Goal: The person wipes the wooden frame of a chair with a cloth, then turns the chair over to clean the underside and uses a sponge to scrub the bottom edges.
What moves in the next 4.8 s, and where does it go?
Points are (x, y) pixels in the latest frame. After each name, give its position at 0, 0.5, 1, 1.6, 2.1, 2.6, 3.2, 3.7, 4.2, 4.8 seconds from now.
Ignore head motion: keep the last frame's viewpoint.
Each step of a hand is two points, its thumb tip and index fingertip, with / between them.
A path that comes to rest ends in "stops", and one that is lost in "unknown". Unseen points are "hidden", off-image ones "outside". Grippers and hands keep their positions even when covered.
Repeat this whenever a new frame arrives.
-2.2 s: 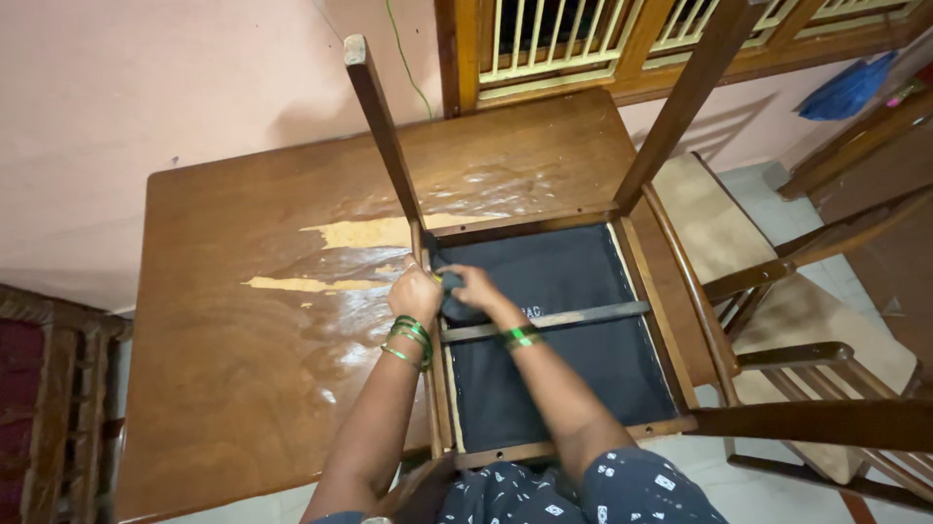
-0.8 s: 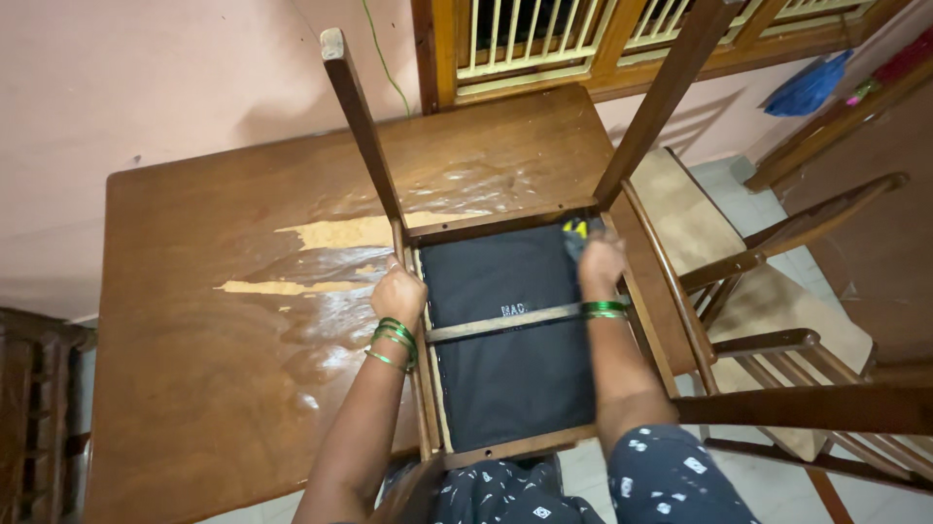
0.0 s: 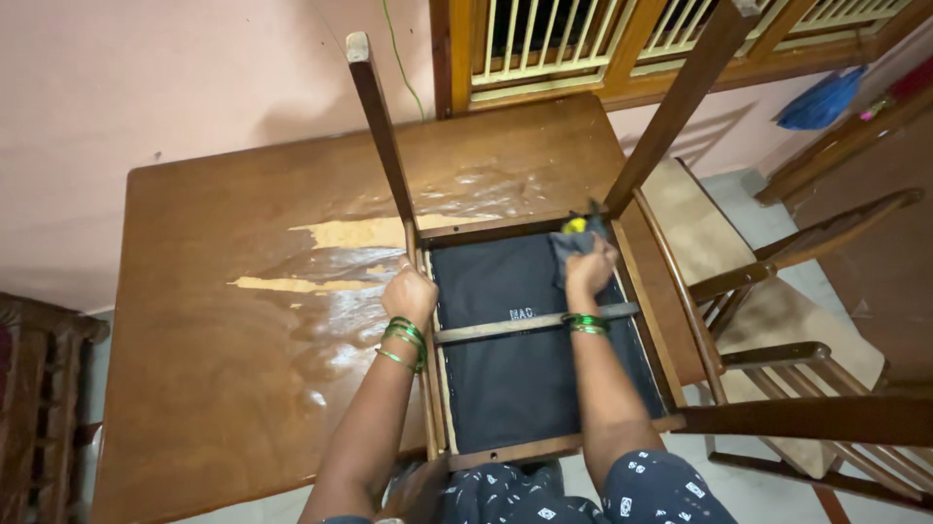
grey and yellow cloth: (579, 240) (443, 283) (465, 313) (633, 356) (503, 388) (516, 373) (606, 361) (635, 358) (529, 377) (605, 361)
left hand: (422, 270)/(407, 267) (423, 271)/(405, 264) (424, 266)/(408, 256) (427, 267)/(405, 256) (441, 271)/(410, 256) (454, 309)/(409, 264) (452, 326)/(431, 292) (451, 323)/(433, 301) (459, 326)/(439, 305) (463, 326)/(443, 304)
right hand: (573, 253)/(586, 235) (452, 313)/(438, 286) (476, 341)/(474, 320) (619, 370)/(622, 363) (522, 400)/(526, 375) (534, 389)/(534, 377) (598, 376)/(602, 376) (584, 394)/(595, 370) (546, 405)/(541, 381) (584, 375)/(595, 364)

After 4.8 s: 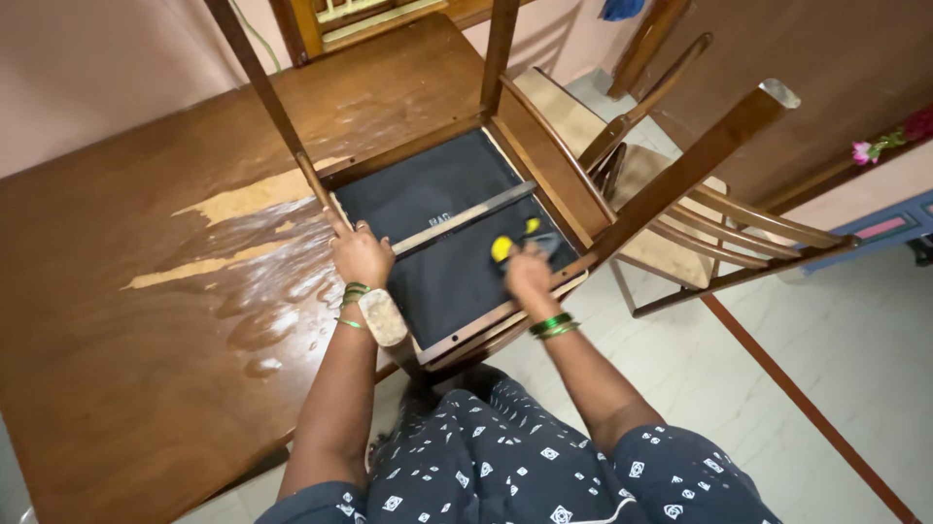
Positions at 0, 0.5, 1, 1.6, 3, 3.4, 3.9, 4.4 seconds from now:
grey and yellow cloth: (522, 243) (509, 212) (459, 227) (438, 318) (451, 325) (491, 307) (534, 285) (439, 345)
left hand: (387, 242)/(362, 228) (373, 243)/(316, 213) stops
right hand: (509, 260)/(515, 250) (510, 236)/(518, 216) (451, 261)/(454, 235) (433, 314)/(414, 301) (434, 355)/(420, 343) (501, 307)/(500, 300) (537, 288)/(532, 279) (444, 347)/(436, 340)

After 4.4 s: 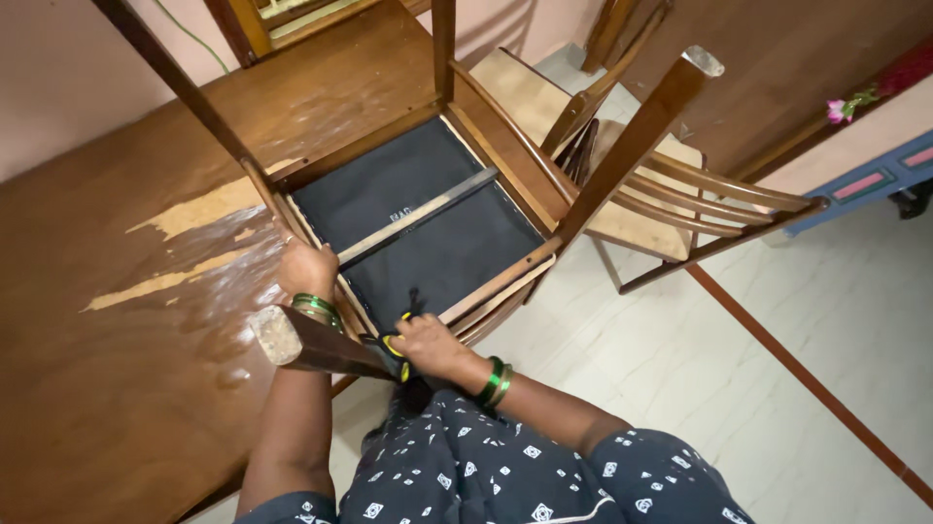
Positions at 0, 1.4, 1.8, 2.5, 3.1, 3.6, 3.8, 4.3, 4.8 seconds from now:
grey and yellow cloth: (401, 346) (532, 272) (663, 124) (598, 213) (601, 202) (502, 282) (443, 309) (349, 449) (334, 435)
left hand: (327, 247)/(266, 219) (330, 264)/(314, 266) (348, 295)/(343, 280) (346, 294)/(343, 285) (353, 289)/(351, 285) (353, 301)/(352, 303) (345, 339)/(354, 345) (333, 473)/(319, 404) (292, 450)/(279, 441)
right hand: (406, 348)/(397, 341) (538, 280)/(540, 258) (614, 158)/(645, 133) (581, 211)/(606, 193) (581, 200)/(607, 191) (493, 291)/(502, 276) (452, 327)/(446, 303) (365, 504)/(331, 420) (346, 463)/(325, 409)

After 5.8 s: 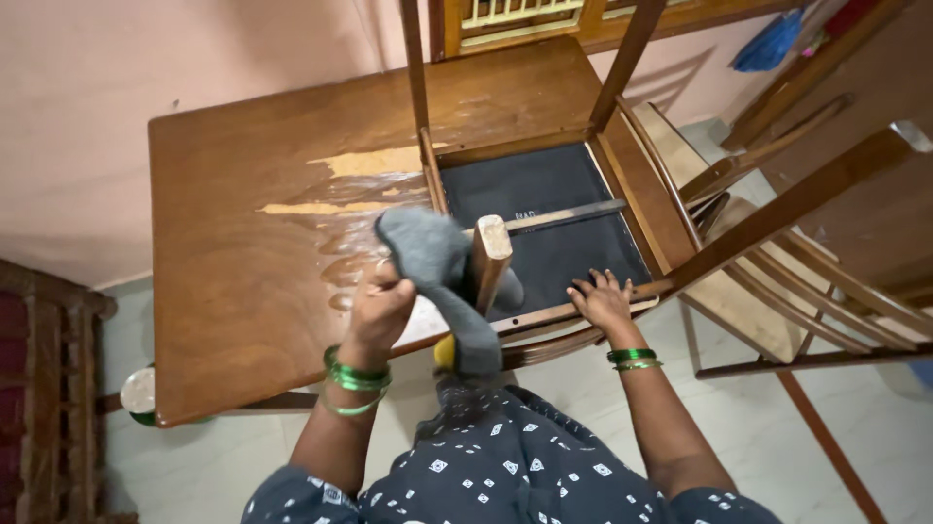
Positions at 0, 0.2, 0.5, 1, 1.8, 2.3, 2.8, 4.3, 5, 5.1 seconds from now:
grey and yellow cloth: (437, 277) (486, 284) (469, 256) (478, 313) (493, 308) (485, 314) (494, 291) (498, 298) (460, 311) (457, 306)
left hand: (412, 289)/(411, 289) (496, 295)/(492, 272) (520, 278)/(476, 235) (500, 313)/(490, 298) (506, 290)/(491, 265) (501, 299)/(487, 282) (511, 279)/(491, 253) (520, 283)/(506, 258) (489, 319)/(470, 300) (484, 332)/(469, 315)

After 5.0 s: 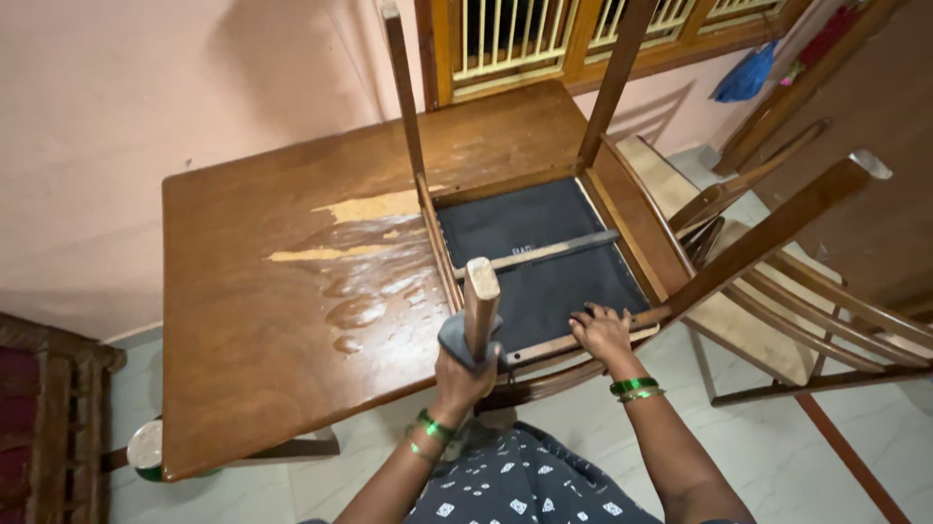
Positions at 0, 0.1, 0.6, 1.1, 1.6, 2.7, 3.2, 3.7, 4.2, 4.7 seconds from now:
grey and yellow cloth: (468, 346) (465, 342) (442, 295) (449, 251) (427, 210) (445, 348) (437, 284) (425, 232) (432, 266) (450, 325)
left hand: (497, 353)/(477, 335) (494, 366)/(478, 350) (470, 304)/(468, 309) (445, 237)/(440, 236) (433, 182)/(428, 197) (472, 346)/(457, 360) (448, 269)/(437, 285) (432, 227)/(419, 230) (448, 265)/(432, 275) (468, 338)/(461, 343)

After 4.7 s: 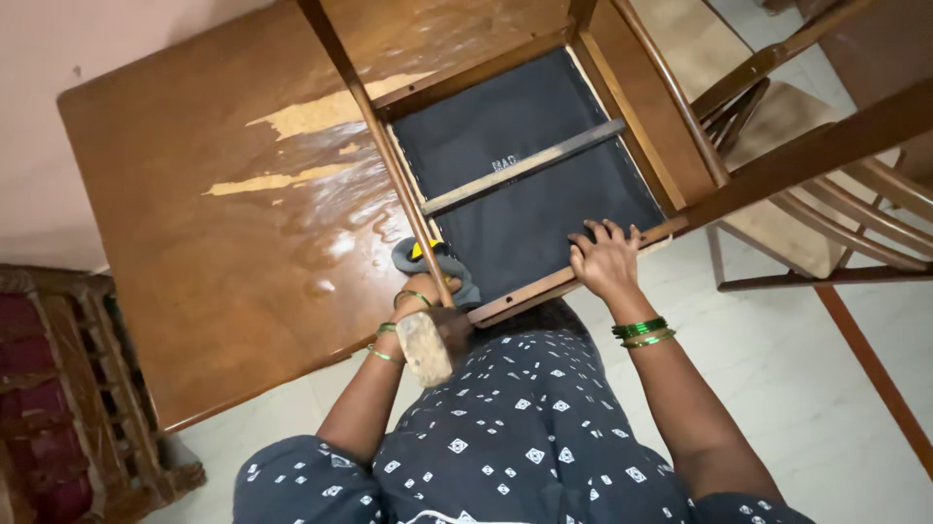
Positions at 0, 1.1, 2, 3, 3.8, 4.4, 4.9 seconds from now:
grey and yellow cloth: (434, 266) (423, 244) (379, 226) (351, 148) (400, 122) (412, 116) (423, 131)
left hand: (455, 281)/(448, 285) (447, 258)/(436, 247) (395, 216)/(384, 211) (322, 126)/(352, 118) (369, 94)/(398, 92) (385, 95)/(412, 103) (407, 102)/(429, 112)
right hand: (573, 251)/(573, 240) (575, 258)/(574, 245) (566, 259)/(574, 237) (382, 278)/(374, 253) (418, 239)/(423, 209) (420, 203)/(432, 179) (425, 223)/(434, 206)

